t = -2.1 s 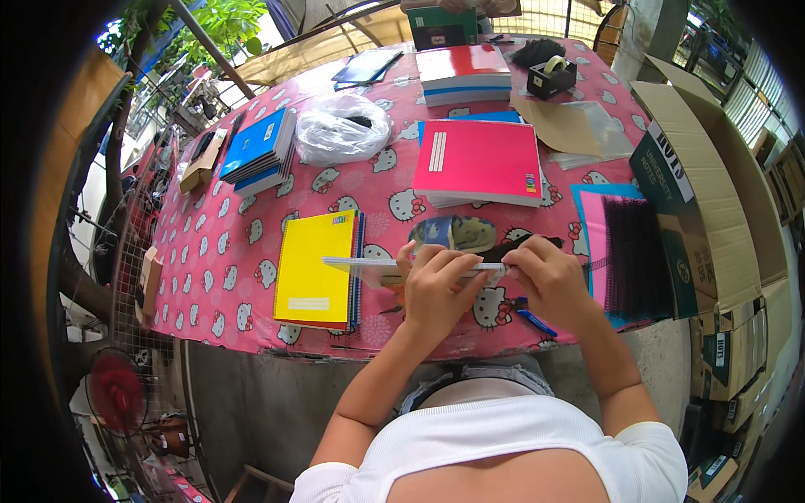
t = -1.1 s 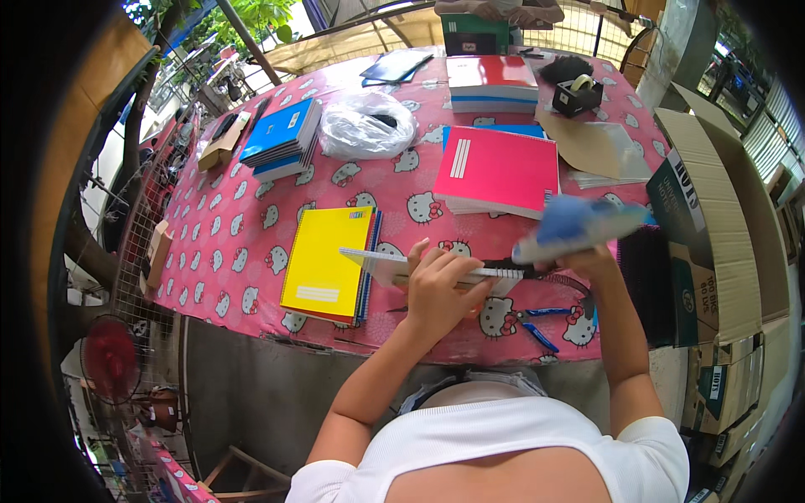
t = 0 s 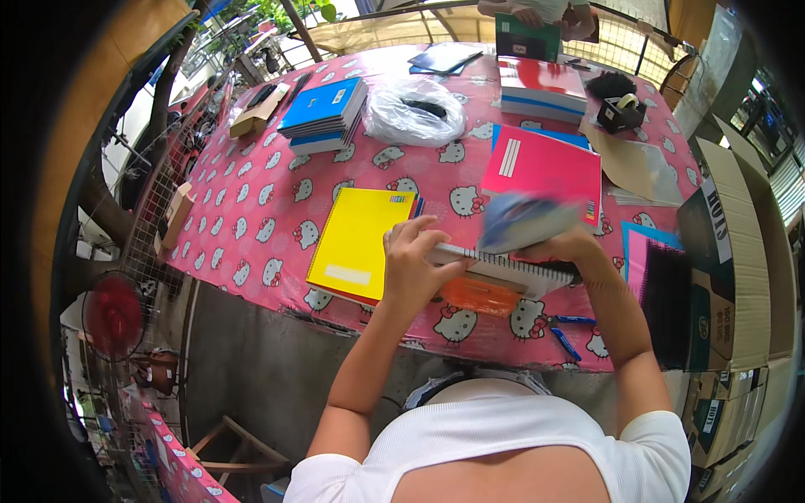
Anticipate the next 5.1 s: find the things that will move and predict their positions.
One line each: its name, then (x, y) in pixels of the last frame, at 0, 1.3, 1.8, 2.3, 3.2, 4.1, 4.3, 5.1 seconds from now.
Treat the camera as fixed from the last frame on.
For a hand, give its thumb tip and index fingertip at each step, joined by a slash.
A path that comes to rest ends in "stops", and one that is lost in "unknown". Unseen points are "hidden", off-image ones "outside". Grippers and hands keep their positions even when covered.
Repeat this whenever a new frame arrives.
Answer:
white-backed spiral notebook: (491, 269) (484, 267) (554, 257) (572, 257) (363, 246) stops
pink notebook: (543, 174) (543, 174) (543, 174) (543, 174) (549, 170) (547, 169) (514, 197) (489, 261)
blue-strapped sandal: (533, 221) (519, 239) stops
blue-handled pliers: (558, 329) (559, 327) (540, 296) (528, 304) (566, 332) stops
left hand: (459, 258)/(445, 236) (403, 229)/(404, 220) (511, 248)/(507, 233) (512, 249)/(516, 232) (393, 235)/(383, 215) (483, 215)/(484, 206) (468, 193)/(469, 190) (454, 273)/(424, 242)
right hand: (518, 248)/(502, 217) (555, 332)/(574, 305) (532, 315)/(556, 280) (545, 310)/(540, 298) (497, 190)/(484, 182) (513, 176)/(505, 156) (490, 265)/(474, 243) (529, 297)/(546, 273)

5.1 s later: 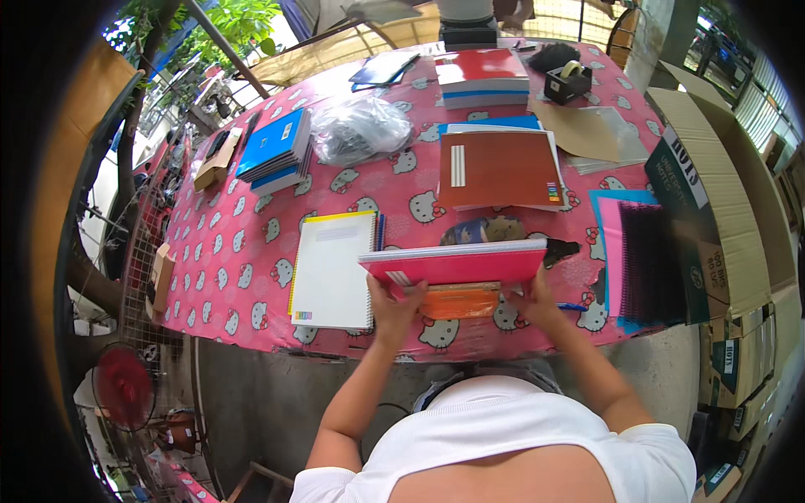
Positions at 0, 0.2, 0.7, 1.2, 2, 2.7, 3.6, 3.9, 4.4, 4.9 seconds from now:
pink notebook: (455, 264) (449, 278) (441, 273) (440, 274) (436, 277) (431, 280) (441, 287) (438, 283) (438, 284) (450, 278)
blue-strapped sandal: (483, 233) (483, 233) (483, 233) (483, 233) (483, 233) (483, 233) (483, 233) (481, 231) (590, 231) (528, 245)
black spiral coil: hidden hidden hidden (552, 266) (555, 277) (540, 279) (556, 286) (545, 288) (544, 284) (510, 286)
left hand: (422, 284)/(387, 260) (456, 277)/(414, 246) (510, 268)/(509, 257) (516, 278)/(510, 267) (511, 282)/(507, 267) (514, 285)/(508, 272) (513, 293)/(508, 276) (510, 292)/(497, 272) (508, 290)/(494, 276) (454, 283)/(432, 269)
right hand: (503, 291)/(515, 262) (499, 306)/(505, 281) (622, 214)/(629, 212) (555, 274)/(554, 254) (543, 277)/(547, 271) (534, 281)/(536, 269) (530, 254)/(526, 234) (507, 254)/(507, 233) (546, 261)/(546, 243) (528, 248)/(518, 226)

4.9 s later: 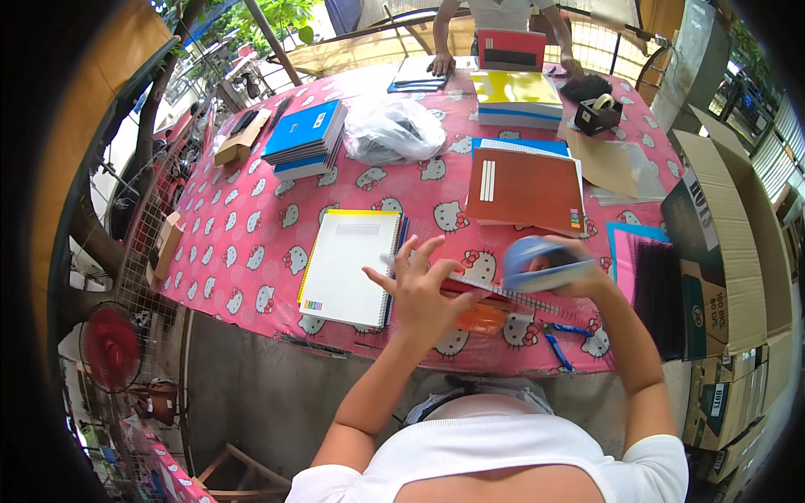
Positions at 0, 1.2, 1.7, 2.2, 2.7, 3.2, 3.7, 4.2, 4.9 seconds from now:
pink notebook: (472, 287) (483, 286) (477, 285) (484, 274) (535, 257) (412, 220) (339, 272) (337, 263) (337, 263)
brown notebook: (525, 190) (525, 190) (525, 190) (525, 190) (525, 190) (525, 190) (564, 159) (528, 180) (531, 182)
blue-strapped sandal: (548, 265) (458, 222) (487, 236) (487, 246) stops
blue-handled pliers: (558, 338) (558, 338) (558, 338) (554, 344) (526, 290) (541, 323) (549, 332) stops
black spiral coil: (528, 302) (506, 278) (475, 270) (483, 251) (540, 250) (371, 166) hidden hidden hidden
left hand: (475, 292)/(456, 275) (410, 270)/(388, 244) (400, 267)/(400, 255) (419, 244)/(417, 238) (499, 261)/(498, 248) (287, 229)/(281, 236) (285, 294)/(279, 300) (460, 297)/(456, 261) (474, 300)/(493, 272)
right hand: (546, 268)/(540, 246) (472, 251)/(457, 225) (509, 263)/(508, 243) (551, 358)/(565, 335) (514, 312)/(535, 271) (534, 335)/(544, 314) (575, 177)/(567, 157) (516, 211)/(516, 185) (476, 201)/(463, 195)

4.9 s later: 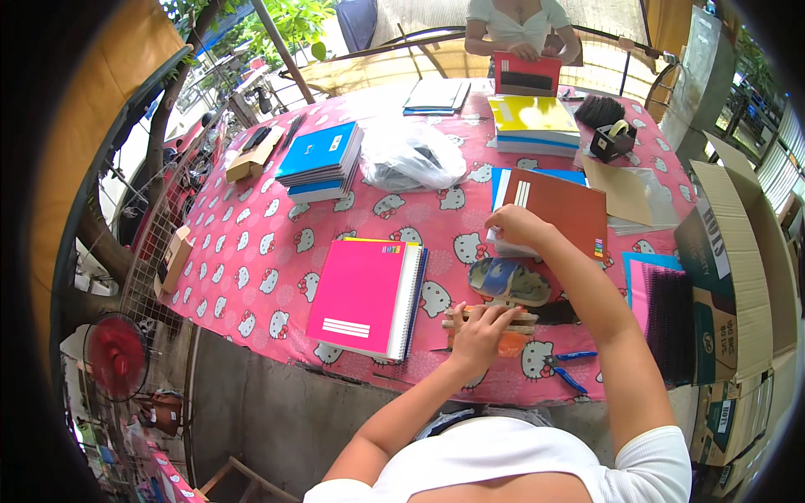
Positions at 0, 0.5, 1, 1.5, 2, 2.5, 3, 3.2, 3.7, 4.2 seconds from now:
brown notebook: (555, 215) (554, 216) (525, 251) (507, 304) (488, 309) (506, 314) (501, 314) (505, 317) (502, 321) (502, 327)
black spiral coil: hidden hidden hidden hidden hidden hidden (595, 306) (595, 320) (590, 320) (583, 326)
left hand: (496, 334)/(517, 308) (498, 334)/(514, 307) (489, 247)/(489, 239) (439, 294)/(427, 267) (486, 321)/(444, 282) (554, 315)/(552, 302) (559, 323)/(555, 314) (561, 326)/(558, 317) (561, 326)/(560, 316) (559, 336)/(559, 325)
right hand: (498, 233)/(486, 226) (500, 230)/(486, 222) (519, 323)/(510, 290) (536, 335)/(549, 314) (531, 346)/(546, 318) (642, 282)/(647, 281) (609, 321)/(607, 298) (588, 332)/(592, 313) (596, 321)/(589, 310) (588, 331)/(575, 321)

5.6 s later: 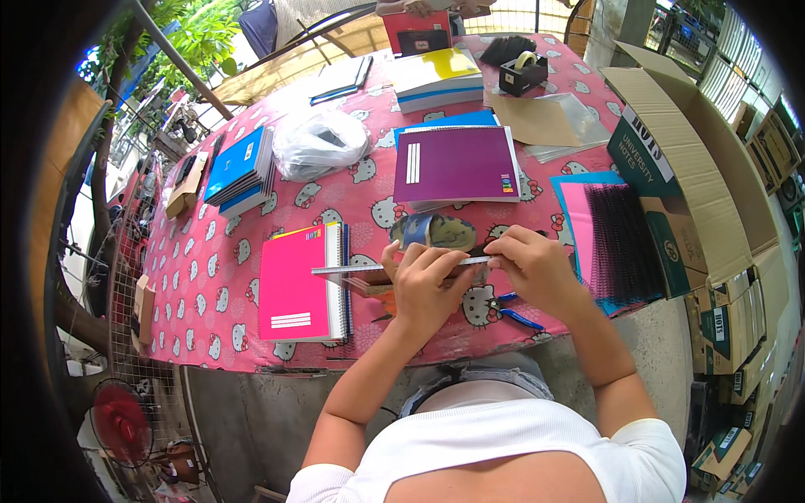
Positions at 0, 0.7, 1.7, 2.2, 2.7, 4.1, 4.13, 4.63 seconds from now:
brown notebook: (396, 273) (400, 269) (394, 272) (399, 289) (400, 273) (421, 272) stops
blue-strapped sandal: (434, 233) (434, 233) (434, 233) (432, 232) (555, 229) (424, 232) (426, 222) (432, 210)
black spiral coil: (506, 259) (507, 253) (509, 262) (507, 295) (502, 269) (475, 263) (475, 263) (450, 259)
left hand: (471, 269)/(464, 257) (486, 269)/(487, 251) (466, 272)/(460, 259) (468, 300)/(465, 283) (463, 278)/(449, 267) (392, 273)/(371, 258) (386, 273)/(364, 256) (374, 273)/(352, 262)
right hand: (497, 259)/(495, 251) (502, 259)/(505, 248) (494, 266)/(495, 252) (470, 247)/(474, 228) (504, 247)/(498, 233) (451, 251)/(430, 227) (450, 250)/(429, 226) (428, 242)/(407, 221)

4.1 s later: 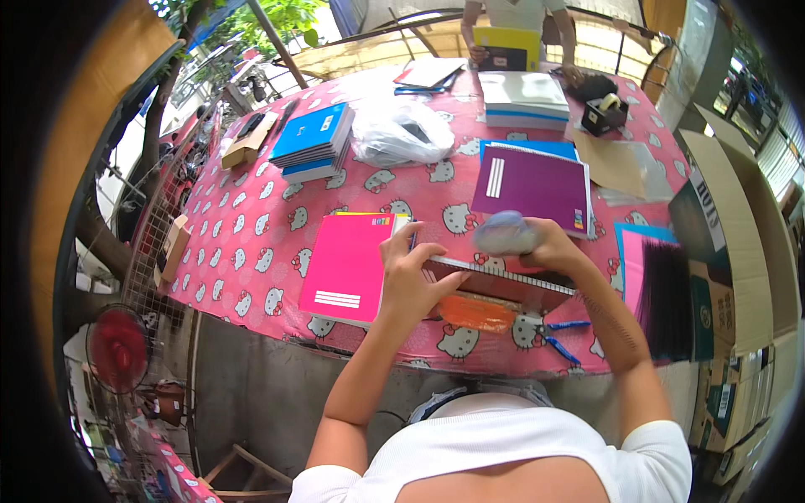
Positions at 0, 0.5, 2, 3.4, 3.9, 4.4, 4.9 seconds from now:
brown notebook: (497, 284) (492, 284) (502, 269) (319, 248) (363, 265) stops
black spiral coil: (551, 285) (532, 277) (513, 247) (335, 221) (407, 226) stops
left hand: (459, 274)/(441, 253) (445, 271)/(425, 255) (442, 241)/(433, 233) (274, 151)/(271, 147) (402, 237)/(384, 215) (473, 201)/(479, 198) (466, 199)/(473, 197)
right hand: (520, 268)/(505, 240) (502, 255)/(486, 230) (558, 353)/(578, 326) (583, 219)/(595, 205) (489, 212)/(481, 207) (493, 213)/(480, 195) (495, 209)/(483, 195)

